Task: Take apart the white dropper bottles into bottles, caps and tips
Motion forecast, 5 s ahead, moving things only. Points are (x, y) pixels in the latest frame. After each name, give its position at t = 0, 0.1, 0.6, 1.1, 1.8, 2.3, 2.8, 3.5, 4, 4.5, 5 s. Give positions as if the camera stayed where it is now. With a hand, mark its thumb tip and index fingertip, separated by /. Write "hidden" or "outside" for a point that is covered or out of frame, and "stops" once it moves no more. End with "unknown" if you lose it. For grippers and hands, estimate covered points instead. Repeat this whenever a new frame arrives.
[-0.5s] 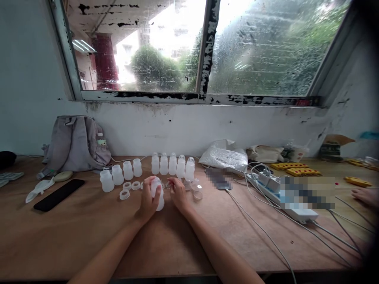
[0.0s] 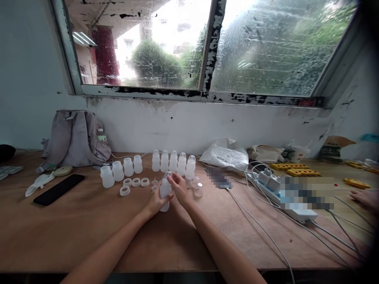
frosted white bottle: (165, 197) (165, 197) (161, 200) (156, 192) (166, 192) (168, 206) (165, 200) (166, 199) (168, 194) (147, 163) (148, 163)
clear dome cap: (169, 177) (169, 177) (183, 171) (186, 183) hidden hidden hidden (189, 190) stops
white screw ring: hidden hidden (167, 184) (156, 178) (170, 183) (172, 188) (169, 181) (175, 177) (176, 181) (171, 186) (169, 193)
clear silicone tip: hidden hidden (170, 177) (156, 173) hidden hidden (171, 175) (179, 174) (179, 177) (173, 182) (170, 189)
left hand: (172, 194)/(168, 186) (172, 194)/(169, 186) (164, 190)/(173, 189) (157, 181)/(162, 180) (172, 197)/(168, 185) (174, 198)/(176, 201) (172, 194)/(173, 192) (171, 191)/(172, 189) (172, 199)/(169, 182) (151, 165)/(149, 157) (150, 162)/(148, 156)
right hand: (169, 177)/(167, 175) (170, 176)/(168, 175) (181, 170)/(182, 166) (185, 185)/(187, 181) (164, 182)/(163, 176) (168, 182)/(161, 178) (178, 171)/(175, 175) (181, 171)/(179, 170) (178, 173)/(177, 174) (174, 179)/(171, 180) (170, 187)/(167, 188)

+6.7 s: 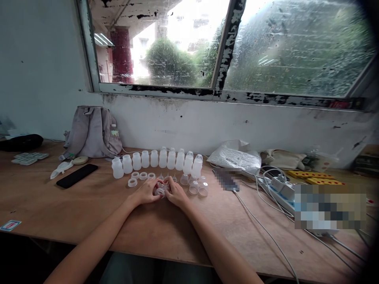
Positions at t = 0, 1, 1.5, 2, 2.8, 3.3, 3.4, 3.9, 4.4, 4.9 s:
frosted white bottle: (163, 159) (163, 159) (163, 159) (164, 159) (172, 184) (170, 193) (168, 192) (166, 193) (169, 183) (168, 184)
white screw ring: (160, 191) (141, 182) stops
clear dome cap: (163, 150) (163, 150) (163, 150) (165, 150) (176, 172) (178, 175) (178, 175) (176, 174) (194, 169) (183, 181)
left hand: (162, 195)/(164, 185) (144, 183)/(144, 177) (157, 163)/(158, 156) (167, 154)/(166, 149) (178, 191)/(174, 180) (177, 192)/(177, 184) (175, 191)/(178, 187) (170, 188)/(179, 187) (173, 190)/(171, 178) (174, 190)/(170, 178)
right hand: (167, 190)/(165, 183) (171, 186)/(171, 183) (172, 185)/(172, 182) (173, 184)/(172, 177) (179, 174)/(178, 168) (182, 170)/(179, 169) (183, 170)/(179, 169) (182, 170)/(176, 170) (192, 167)/(194, 162) (182, 182)/(181, 179)

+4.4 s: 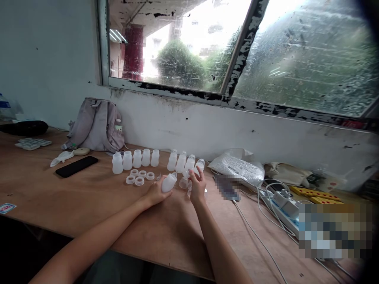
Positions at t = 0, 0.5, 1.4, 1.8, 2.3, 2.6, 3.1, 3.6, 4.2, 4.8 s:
frosted white bottle: (168, 185) (167, 185) (169, 189) (164, 199) (157, 189) (161, 195) (163, 196) (168, 191) (170, 192) (164, 157)
clear dome cap: (195, 173) (182, 184) hidden hidden hidden hidden (184, 190) stops
white screw ring: (172, 178) (172, 179) (174, 184) (172, 189) (167, 175) (172, 182) (174, 183) (181, 178) stops
clear silicone tip: (175, 174) (175, 175) hidden hidden (170, 169) (177, 176) (179, 178) (185, 174) (181, 177) (185, 175)
left hand: (171, 192)/(170, 179) (172, 192)/(169, 179) (172, 196)/(172, 182) (169, 204)/(173, 200) (159, 187)/(168, 188) (165, 191)/(174, 194) (168, 191)/(175, 196) (174, 190)/(172, 185) (173, 192)/(174, 180) (166, 158)/(164, 151)
right hand: (192, 171)/(195, 166) (181, 184)/(180, 182) (171, 178)/(177, 183) (171, 179)/(178, 187) (175, 177)/(176, 178) (183, 173)/(180, 178) (181, 173)/(181, 179) (189, 171)/(186, 169) (185, 173)/(183, 174) (188, 173)/(185, 174)

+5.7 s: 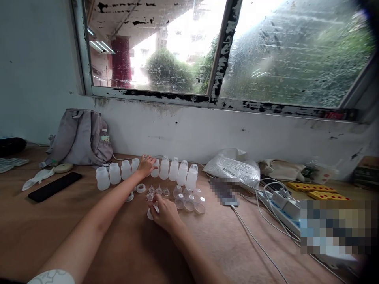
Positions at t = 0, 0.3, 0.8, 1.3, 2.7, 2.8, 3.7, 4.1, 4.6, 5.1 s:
frosted white bottle: (165, 170) (165, 170) (165, 170) (165, 170) (165, 170) (165, 170) (163, 172) (142, 192) (146, 206) (140, 197)
white screw ring: (152, 212) (152, 213) (149, 211) (146, 208) (136, 197) (137, 197) (132, 198) hidden hidden hidden
clear silicone tip: (155, 207) (154, 207) (151, 207) (147, 206) (163, 199) (163, 199) (160, 200) hidden hidden hidden
clear dome cap: (166, 159) (166, 159) (166, 159) (166, 159) (166, 159) (166, 159) (169, 163) (158, 187) (159, 207) (203, 207)
white screw ring: hidden hidden hidden hidden hidden hidden hidden (147, 191) (152, 209) (147, 193)
left hand: (157, 167)/(157, 162) (156, 166)/(157, 159) (142, 196)/(144, 190) (146, 217)/(150, 200) (138, 201)/(139, 191) (138, 201)/(139, 190) (136, 193)/(131, 175) (136, 200)/(136, 182) (141, 202)/(143, 206) (131, 191)/(139, 197)
right hand: (152, 205)/(154, 202) (151, 206)/(153, 203) (148, 207)/(150, 205) (152, 205)/(148, 205) (167, 199)/(168, 191) (166, 200)/(167, 191) (162, 166)/(164, 159) (159, 186)/(161, 183) (166, 203)/(167, 204) (200, 206)/(201, 201)

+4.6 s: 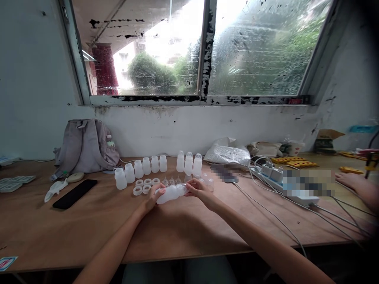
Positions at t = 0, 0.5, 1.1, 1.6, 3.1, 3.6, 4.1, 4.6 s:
frosted white bottle: (167, 195) (159, 189) (160, 185) (159, 187) (157, 181) (162, 183) (174, 165) (171, 165)
clear dome cap: (182, 189) (215, 184) (215, 192) stops
white screw ring: (178, 191) (169, 181) (172, 182) (171, 184) (176, 181) (172, 198) stops
clear silicone tip: hidden (174, 177) (178, 182) (175, 184) (179, 179) (173, 194) stops
left hand: (166, 189)/(167, 193) (155, 182)/(161, 187) (158, 185)/(157, 180) (159, 185)/(156, 183) (151, 179)/(156, 183) (159, 184)/(159, 181) (169, 198)/(168, 189) (171, 201)/(170, 193)
right hand: (187, 185)/(187, 187) (212, 183)/(212, 181) (184, 183)/(183, 180) (172, 182)/(171, 182) (181, 179)/(180, 179) (173, 183)/(173, 180) (177, 162)/(176, 160) (173, 160)/(172, 159)

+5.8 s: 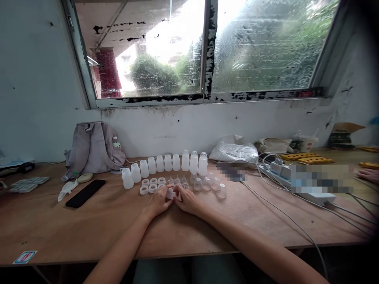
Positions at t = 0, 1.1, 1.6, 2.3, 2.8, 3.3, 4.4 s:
frosted white bottle: (185, 163) (185, 163) (185, 163) (185, 163) (185, 162) (172, 164) (181, 168)
white screw ring: (171, 194) (163, 201) (143, 199) hidden hidden hidden hidden
left hand: (173, 199)/(175, 187) (165, 204)/(163, 197) (144, 202)/(141, 194) (156, 196)/(159, 189) (171, 174)/(173, 170) (179, 167)/(172, 153) unknown
right hand: (176, 198)/(174, 193) (177, 200)/(171, 197) (178, 193)/(175, 187) (184, 174)/(181, 170) (184, 155)/(187, 149) (176, 152)/(179, 151) (183, 152)/(192, 155)

